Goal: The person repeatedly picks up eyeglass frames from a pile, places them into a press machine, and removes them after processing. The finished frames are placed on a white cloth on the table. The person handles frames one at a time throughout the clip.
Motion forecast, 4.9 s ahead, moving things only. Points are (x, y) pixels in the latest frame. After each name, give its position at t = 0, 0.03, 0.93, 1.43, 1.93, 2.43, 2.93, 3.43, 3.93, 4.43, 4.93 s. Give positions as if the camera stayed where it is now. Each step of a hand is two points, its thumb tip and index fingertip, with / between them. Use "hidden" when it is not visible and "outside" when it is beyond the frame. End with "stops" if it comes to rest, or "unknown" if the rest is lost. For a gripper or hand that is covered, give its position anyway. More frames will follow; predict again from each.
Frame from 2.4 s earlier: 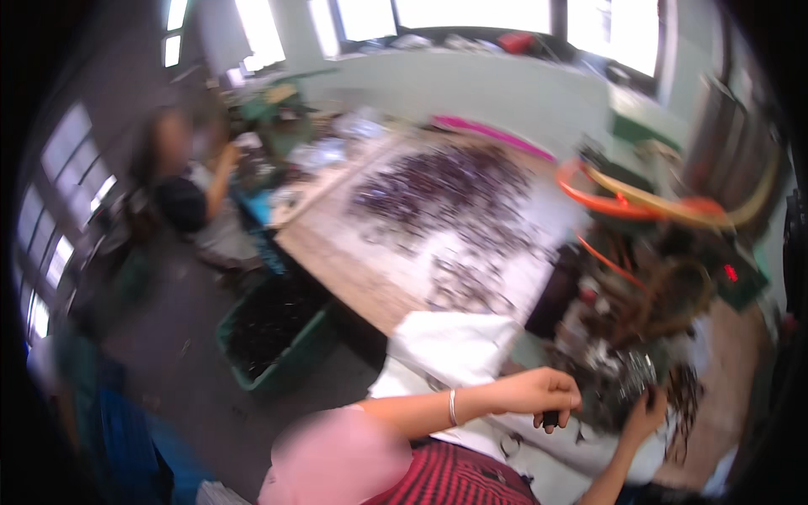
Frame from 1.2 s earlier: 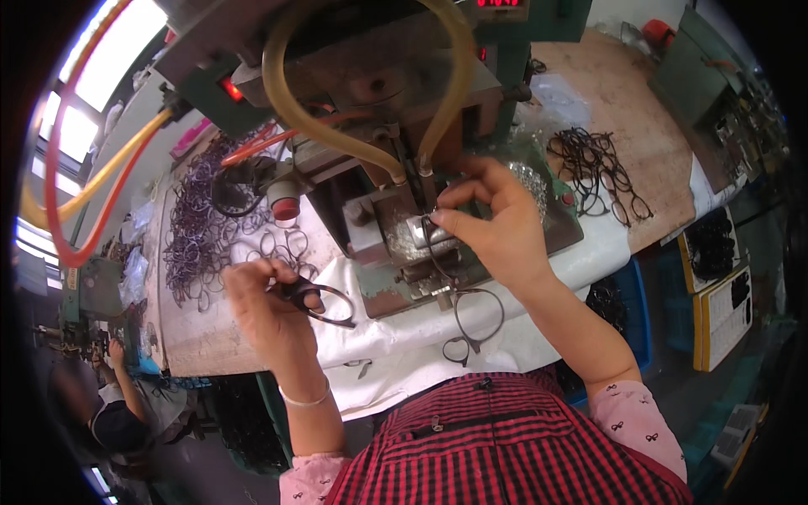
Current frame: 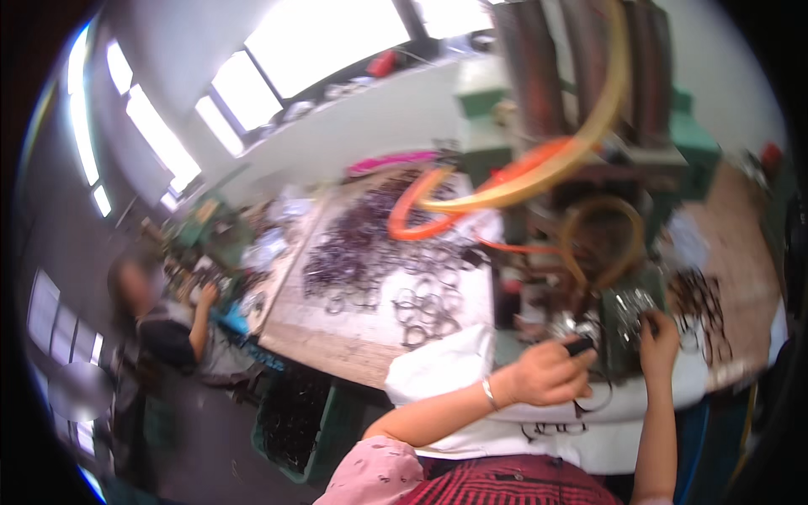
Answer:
dark eyeglass frame: hidden hidden (437, 306) (470, 317) (508, 252) (561, 345) (589, 382) (589, 377) (589, 377) (589, 377) hidden
dark eyeglass frame: hidden hidden hidden hidden hidden (460, 336) (460, 336) (455, 342) (254, 224) (487, 270) (501, 244)
left hand: (590, 394)/(583, 376) (596, 391)/(589, 373) (433, 314)/(434, 315) (434, 330)/(436, 307) (489, 262)/(489, 258) (533, 377)/(541, 370) (573, 391)/(578, 382) (454, 336)/(460, 328) (264, 214)/(267, 213) (480, 301)/(476, 285) (487, 257)/(477, 255)
right hand: (649, 325)/(650, 320) (650, 323)/(651, 317) (639, 361)/(642, 353) (588, 314)/(604, 277) (584, 314)/(610, 275) (606, 330)/(609, 301) (657, 316)/(659, 314) (638, 313)/(638, 305) (649, 341)/(653, 329) (587, 321)/(605, 280) (576, 319)/(593, 287)

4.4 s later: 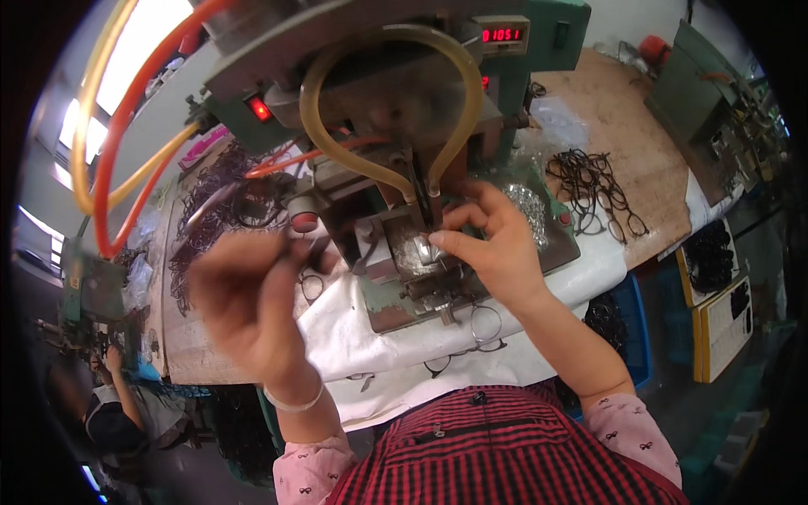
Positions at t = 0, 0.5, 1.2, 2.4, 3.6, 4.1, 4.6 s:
dark eyeglass frame: (259, 227) (279, 186) (480, 305) (459, 300) hidden hidden hidden
dark eyeglass frame: hidden hidden hidden (245, 264) (275, 186) (465, 293) (458, 300)
left hand: (272, 267)/(259, 249) (270, 209)/(259, 211) (451, 319)/(452, 317) (250, 266)/(240, 257) (289, 235)/(265, 215) (456, 305)/(457, 311) (453, 302)/(418, 301)
right hand: (438, 236)/(448, 184) (425, 238)/(435, 196) (526, 223)/(531, 212) (443, 223)/(447, 190) (433, 241)/(440, 189) (521, 221)/(523, 217) (516, 225)/(518, 218)

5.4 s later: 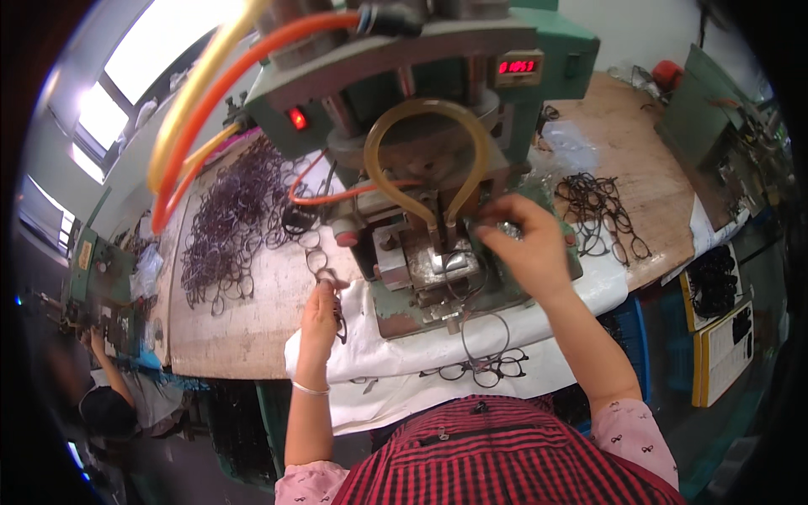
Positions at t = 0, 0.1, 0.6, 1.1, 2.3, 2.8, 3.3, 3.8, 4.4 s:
dark eyeglass frame: (333, 303) (340, 307) (295, 241) (331, 307) (323, 270) (365, 282) (490, 314) (502, 308) (502, 300)
bunch of dark eyeglass frames: hidden hidden hidden hidden hidden hidden hidden (273, 244) (291, 223)
left hand: (324, 282)/(345, 285) (328, 295)/(348, 296) (340, 230)/(342, 203) (343, 327)/(340, 309) (295, 281)/(293, 273) (336, 299)/(329, 288) (471, 333)/(476, 328) (465, 327)/(475, 318) (282, 214)/(275, 217)
right hand: (485, 234)/(482, 212) (459, 242)/(462, 208) (445, 250)/(459, 210) (525, 275)/(517, 273) (560, 211)/(554, 252) (579, 261)/(586, 250) (530, 256)/(535, 255) (537, 225)/(539, 220) (531, 239)/(532, 232)

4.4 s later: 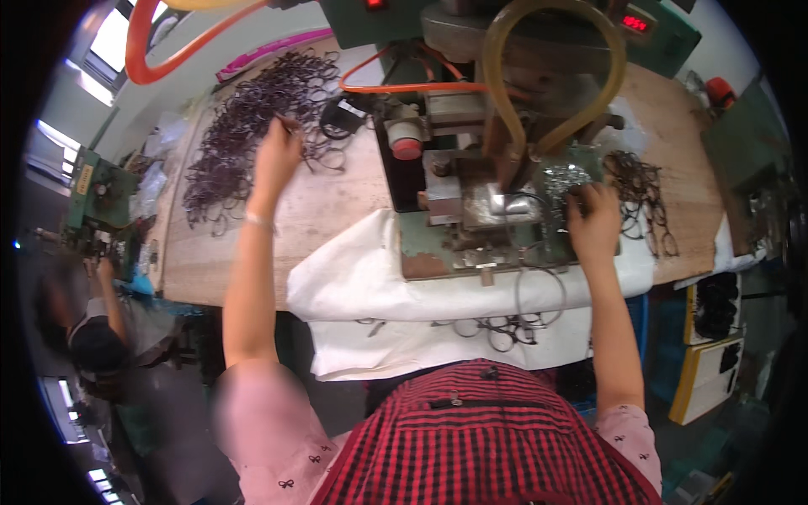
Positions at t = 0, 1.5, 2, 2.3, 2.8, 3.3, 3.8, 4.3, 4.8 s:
bunch of dark eyeglass frames: (309, 141) (317, 180) stops
dark eyeglass frame: hidden (531, 260) (386, 116) (569, 228) (562, 263) (548, 258) (540, 279) stops
dark eyeglass frame: hidden hidden hidden hidden hidden hidden hidden (243, 194) (332, 124)
left hand: (299, 130)/(291, 133) (484, 284)/(481, 284) (322, 109)/(316, 97) (487, 264)/(480, 267) (512, 267)/(518, 272) (507, 277)/(517, 279) (238, 202)/(235, 196) (249, 178)/(246, 184) (341, 145)/(304, 118)
right hand: (574, 201)/(578, 194) (566, 216)/(580, 182) (504, 182)/(517, 183) (583, 235)/(594, 227) (595, 181)/(598, 177) (585, 192)/(586, 186) (562, 188)/(561, 178) (528, 185)/(535, 154) (505, 196)/(518, 151)

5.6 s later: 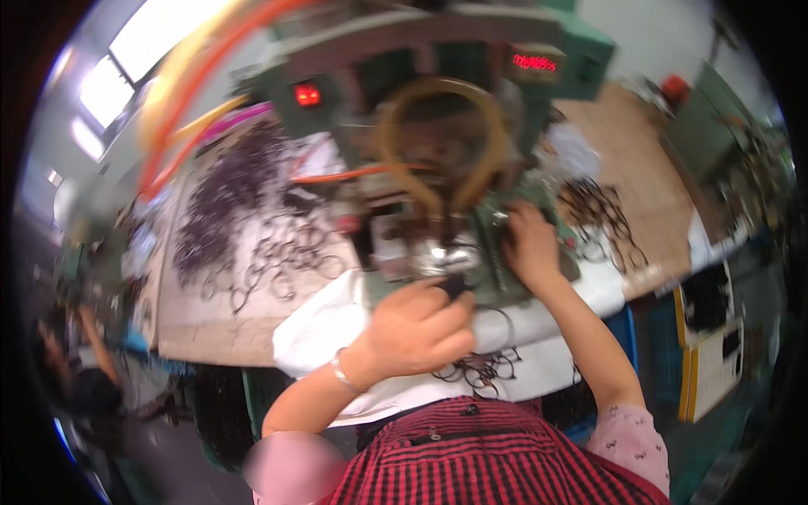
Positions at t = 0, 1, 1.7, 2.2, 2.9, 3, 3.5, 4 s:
dark eyeglass frame: hidden (264, 242) (419, 285) (504, 314) (481, 312) (481, 312) (481, 312) hidden
dark eyeglass frame: hidden hidden (253, 293) (253, 293) (253, 293) (249, 296) (272, 254) (300, 194)
left hand: (458, 333)/(455, 326) (273, 251)/(269, 252) (405, 311)/(395, 309) (481, 338)/(477, 332) (237, 285)/(235, 269) (245, 302)/(247, 288) (287, 270)/(291, 265) (317, 217)/(302, 208)
right hand: (511, 234)/(510, 223) (519, 249)/(519, 239) (480, 283)/(478, 223) (567, 233)/(570, 221) (545, 220)/(542, 212) (522, 209)/(519, 201) (495, 241)/(493, 229) (447, 243)/(465, 195)

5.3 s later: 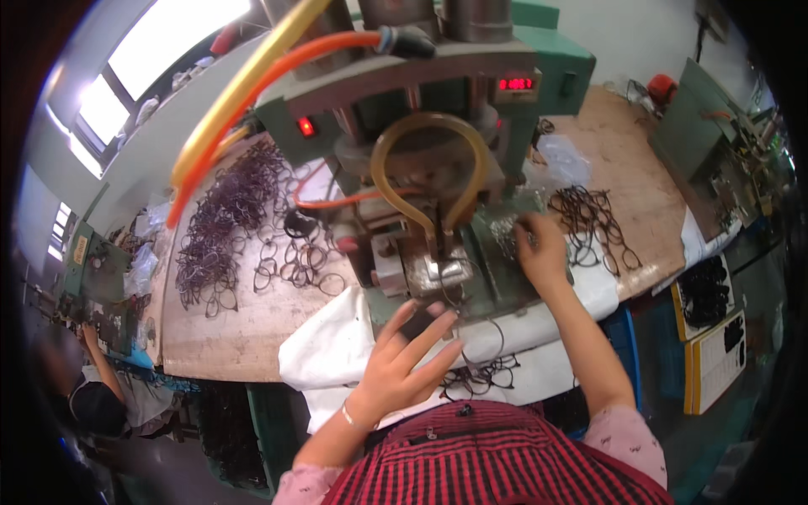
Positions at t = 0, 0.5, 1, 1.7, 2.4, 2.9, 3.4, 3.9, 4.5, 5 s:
dark eyeglass frame: hidden hidden (283, 275) (345, 222) (473, 311) (460, 328) (460, 328) (460, 328) (460, 328) hidden
dark eyeglass frame: hidden hidden hidden hidden hidden hidden (295, 254) (281, 275) (336, 243) (483, 313)
left hand: (443, 354)/(458, 339) (291, 268)/(299, 258) (281, 277)/(286, 278) (338, 245)/(326, 236) (459, 330)/(469, 321) (431, 330)/(438, 320) (320, 257)/(307, 255) (287, 284)/(288, 283) (340, 252)/(334, 257) (481, 319)/(469, 320)
right hand: (521, 228)/(522, 222) (516, 246)/(516, 237) (463, 252)/(466, 226) (447, 254)/(463, 215) (533, 246)/(536, 239) (535, 244)/(534, 237) (517, 254)/(518, 244) (468, 252)/(466, 238) (457, 277)/(463, 224) (523, 240)/(526, 233)

